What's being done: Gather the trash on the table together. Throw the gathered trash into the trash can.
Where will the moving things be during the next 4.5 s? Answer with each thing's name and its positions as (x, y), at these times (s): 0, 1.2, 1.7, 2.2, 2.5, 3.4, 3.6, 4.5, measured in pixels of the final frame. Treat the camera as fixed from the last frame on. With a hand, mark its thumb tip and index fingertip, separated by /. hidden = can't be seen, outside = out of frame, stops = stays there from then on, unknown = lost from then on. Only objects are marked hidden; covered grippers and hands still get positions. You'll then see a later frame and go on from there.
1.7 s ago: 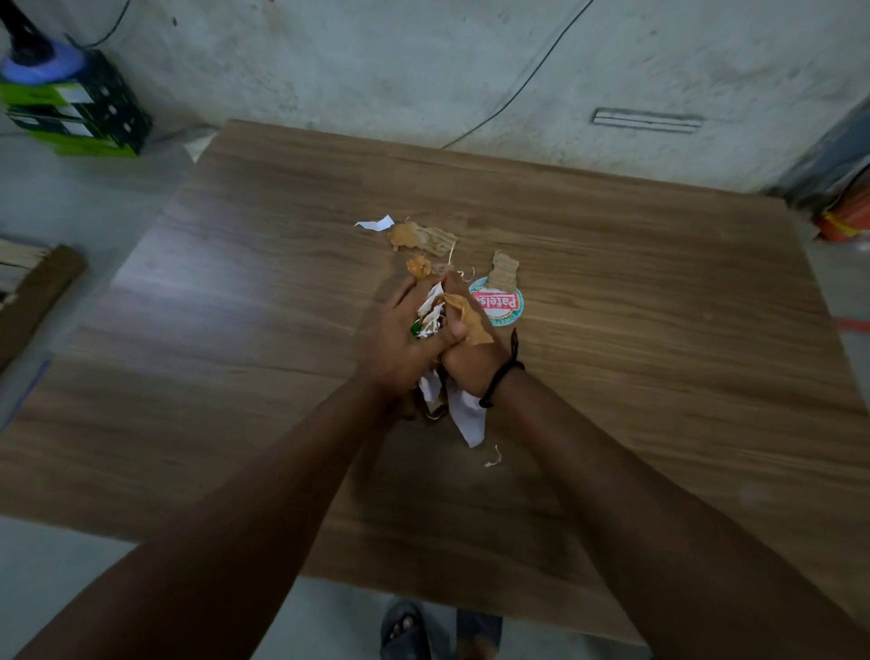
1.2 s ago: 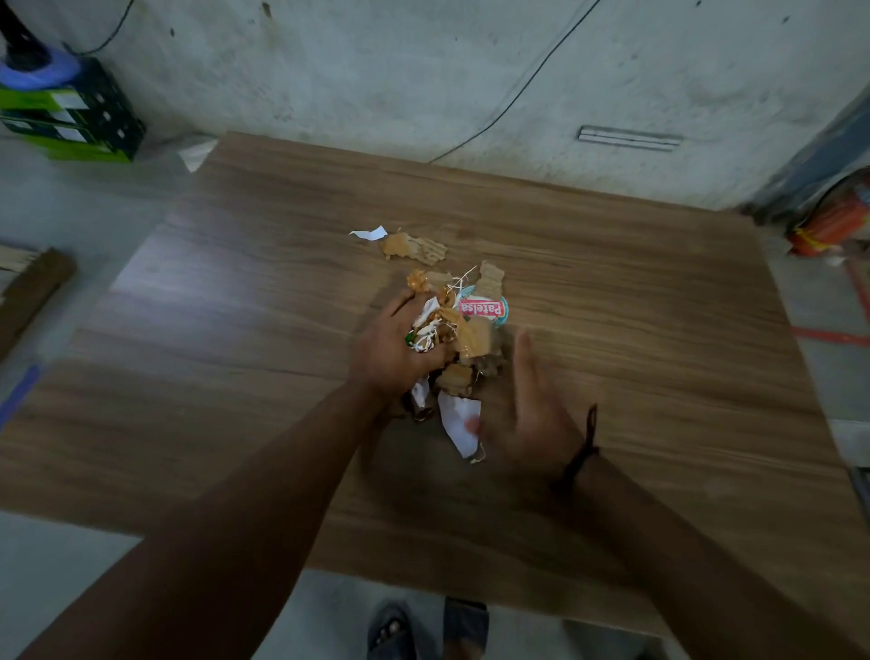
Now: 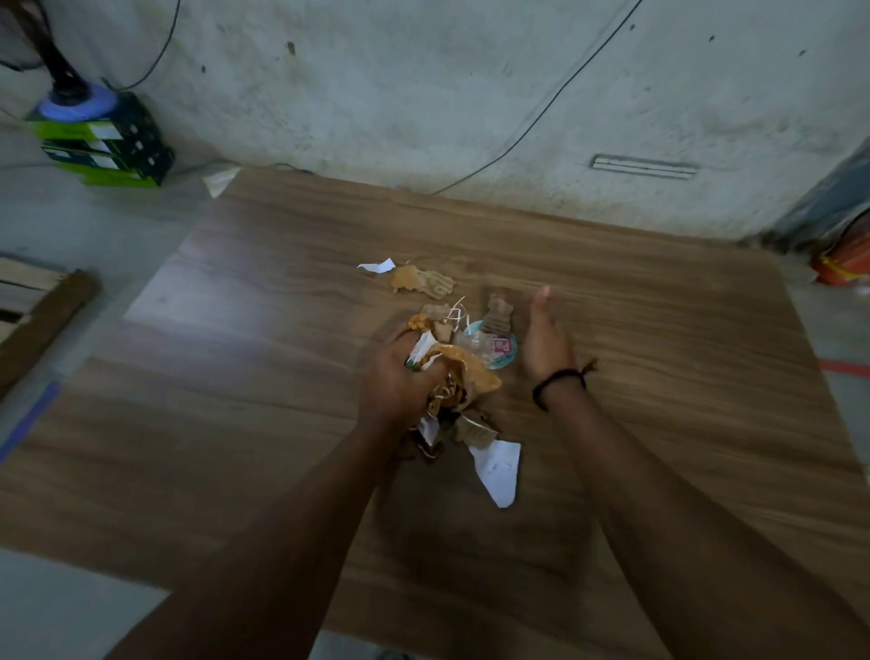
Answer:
bunch of paper and cardboard scraps: (451, 370) (434, 367) (413, 380) (437, 381) (437, 382) (440, 354) (439, 352) (569, 197)
left hand: (446, 356)/(446, 345) (427, 357)/(407, 302) (403, 316)/(420, 330) (447, 356)/(449, 327) (445, 357)/(448, 335) (447, 344)/(467, 344) (440, 340)/(451, 326) (592, 137)/(650, 103)
right hand: (545, 286)/(520, 299) (435, 299)/(414, 315) (423, 321)/(404, 332) (523, 282)/(471, 296) (501, 429)/(526, 392) (468, 352)/(466, 333) (451, 341)/(448, 328) (609, 155)/(613, 120)

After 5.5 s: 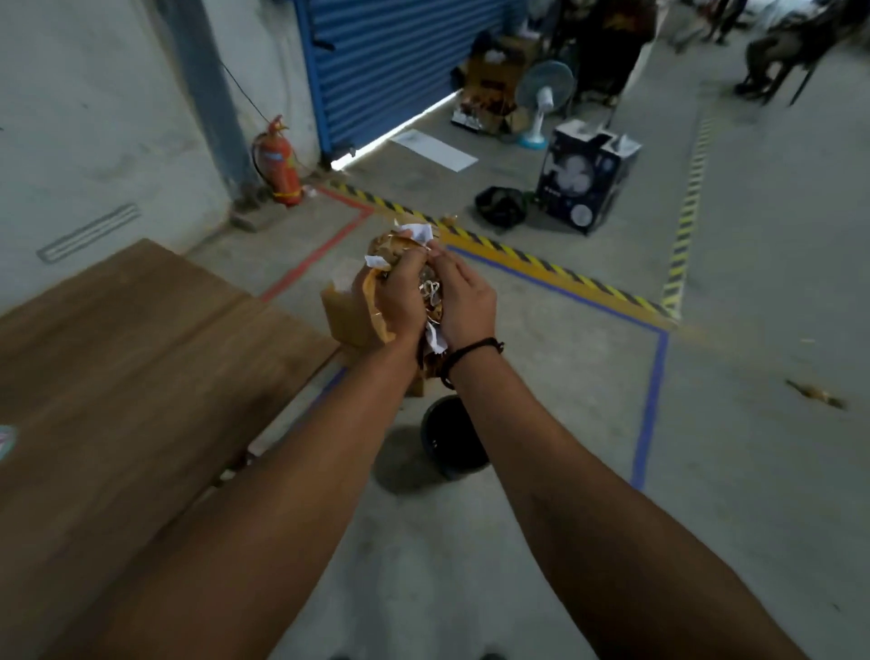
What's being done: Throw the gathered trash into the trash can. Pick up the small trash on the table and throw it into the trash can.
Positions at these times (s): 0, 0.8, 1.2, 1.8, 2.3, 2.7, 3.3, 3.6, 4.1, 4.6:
bunch of paper and cardboard scraps: (416, 279) (490, 373) (473, 424) (447, 440) stops
left hand: (419, 255)/(425, 241) (494, 361)/(494, 359) (478, 411)/(476, 420) (451, 426)/(440, 416) (467, 394)/(479, 405) (447, 362)/(470, 370) (251, 391)/(295, 367) outside outside outside
right hand: (430, 267)/(427, 253) (494, 366)/(494, 360) (480, 418)/(477, 418) (486, 411)/(475, 422) (502, 381)/(483, 389) (497, 370)/(481, 386) (365, 335)/(334, 347) (140, 390)/(96, 410) outside outside

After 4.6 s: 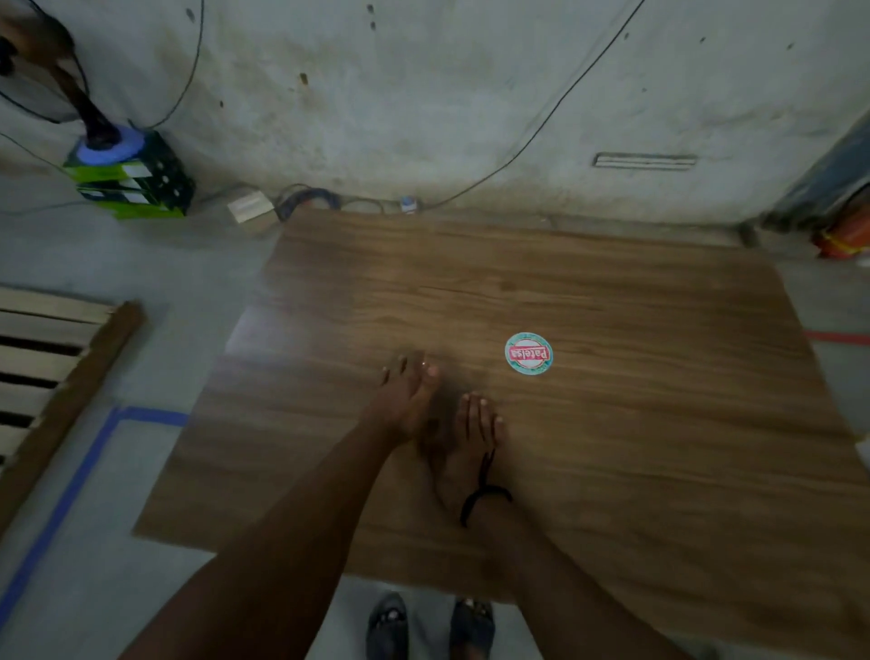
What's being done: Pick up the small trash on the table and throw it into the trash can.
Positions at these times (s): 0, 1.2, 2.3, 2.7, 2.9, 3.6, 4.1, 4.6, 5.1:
small white string scrap: hidden hidden (568, 424) outside outside outside hidden hidden hidden
left hand: (437, 364)/(425, 358) (391, 344)/(427, 358) (493, 372)/(569, 412) outside outside outside outside outside outside
right hand: (430, 443)/(458, 411) (447, 376)/(444, 376) (577, 440)/(592, 426) outside outside outside outside outside outside

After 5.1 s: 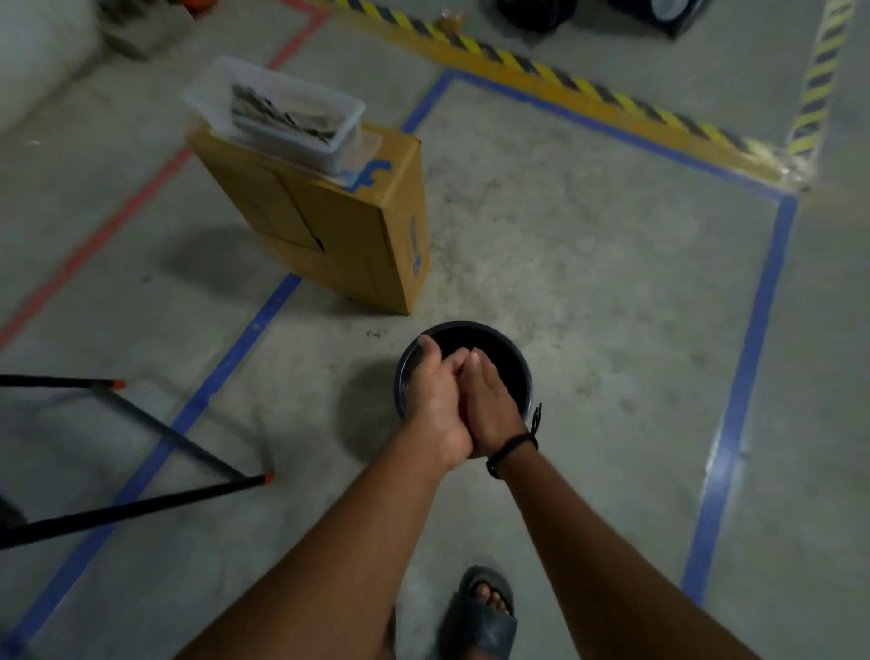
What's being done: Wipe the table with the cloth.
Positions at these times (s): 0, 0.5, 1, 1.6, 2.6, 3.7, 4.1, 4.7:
grey-brown wiping cloth: (283, 116) (283, 116) (283, 116) (283, 116) (245, 101) hidden outside outside

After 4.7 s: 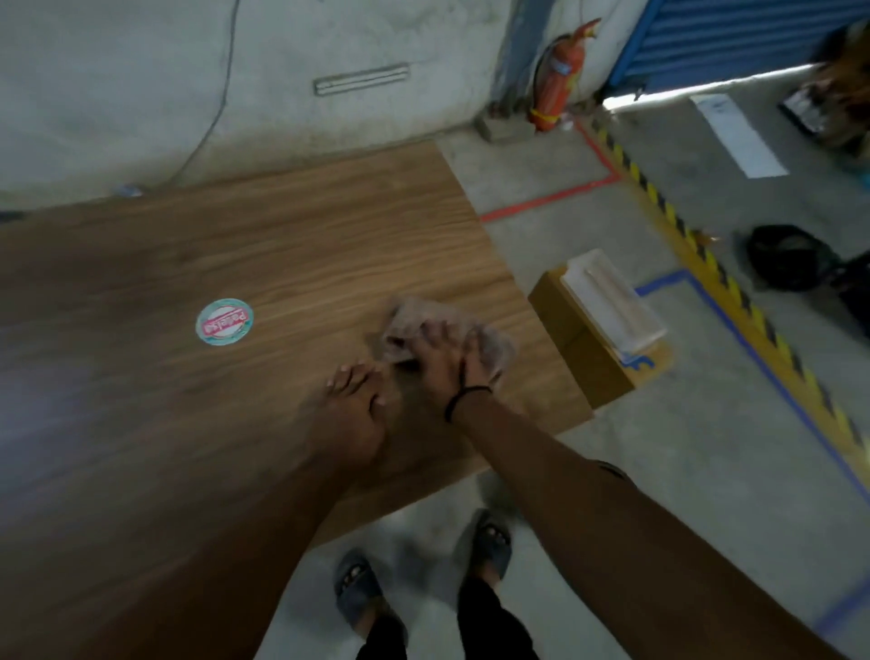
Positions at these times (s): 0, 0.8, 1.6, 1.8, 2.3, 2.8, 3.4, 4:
grey-brown wiping cloth: (446, 337) (464, 433) (404, 388) (397, 353) (407, 324) (492, 241) (346, 235) (288, 276)
left hand: (379, 397)/(380, 375) (367, 391)/(378, 367) (300, 381)/(307, 362) (290, 383)/(298, 359) (296, 381)/(300, 359) (298, 379)/(304, 356) (306, 381)/(305, 364) (306, 388)/(306, 363)
right hand: (417, 357)/(409, 334) (424, 456)/(435, 420) (377, 392)/(409, 367) (386, 354)/(381, 328) (386, 332)/(414, 315) (479, 249)/(474, 231) (364, 255)/(356, 222) (264, 300)/(260, 292)

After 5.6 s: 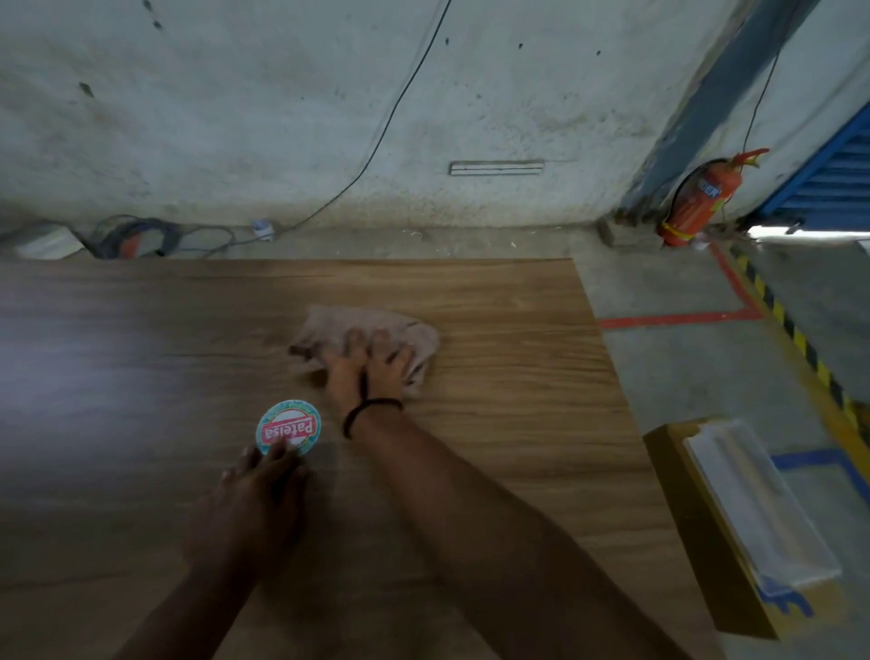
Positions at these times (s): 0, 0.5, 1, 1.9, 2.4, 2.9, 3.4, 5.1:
grey-brown wiping cloth: (367, 343) (575, 281) (511, 280) (169, 288) (9, 280) outside (100, 337) hidden
left hand: (300, 477)/(294, 449) (301, 467)/(298, 454) (306, 495)/(305, 481) outside outside outside (54, 427)/(72, 405) (263, 430)/(273, 403)
right hand: (330, 364)/(326, 339) (541, 265)/(552, 272) (453, 257)/(468, 263) (114, 281)/(175, 273) outside outside (105, 355)/(89, 368) unknown

